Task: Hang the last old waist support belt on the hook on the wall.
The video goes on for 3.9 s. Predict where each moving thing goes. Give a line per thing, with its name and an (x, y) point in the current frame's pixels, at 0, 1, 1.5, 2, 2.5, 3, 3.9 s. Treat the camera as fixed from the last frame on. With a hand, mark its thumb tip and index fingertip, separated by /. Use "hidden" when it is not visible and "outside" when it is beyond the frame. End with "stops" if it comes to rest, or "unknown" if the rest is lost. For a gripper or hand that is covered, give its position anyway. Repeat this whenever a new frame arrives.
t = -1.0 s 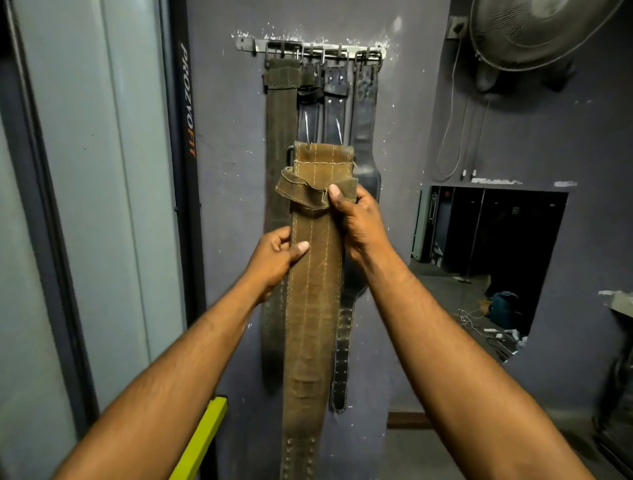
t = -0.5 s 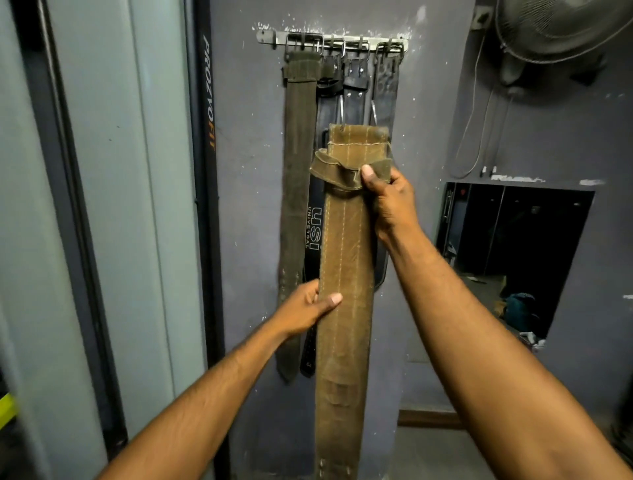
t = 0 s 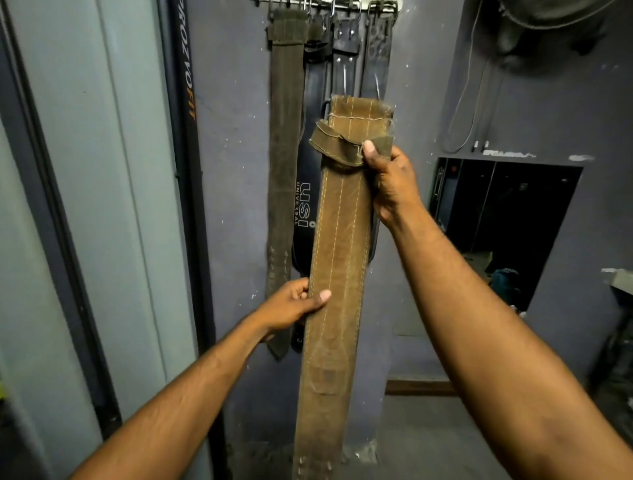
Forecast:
brown leather weightlifting belt: (336, 282) (331, 312) (338, 302) (311, 239) (269, 162) (251, 122) (254, 144)
left hand: (328, 294)/(333, 292) (309, 169)/(314, 154) (323, 180)/(304, 157) (290, 137)/(274, 118) (250, 42)/(240, 33) outside (249, 85)/(241, 83)
right hand: (362, 151)/(360, 146) (336, 214)/(346, 158) (342, 207)/(348, 175) (311, 158)/(316, 128) (269, 71)/(274, 39) (261, 6)/outside (258, 96)/(255, 81)

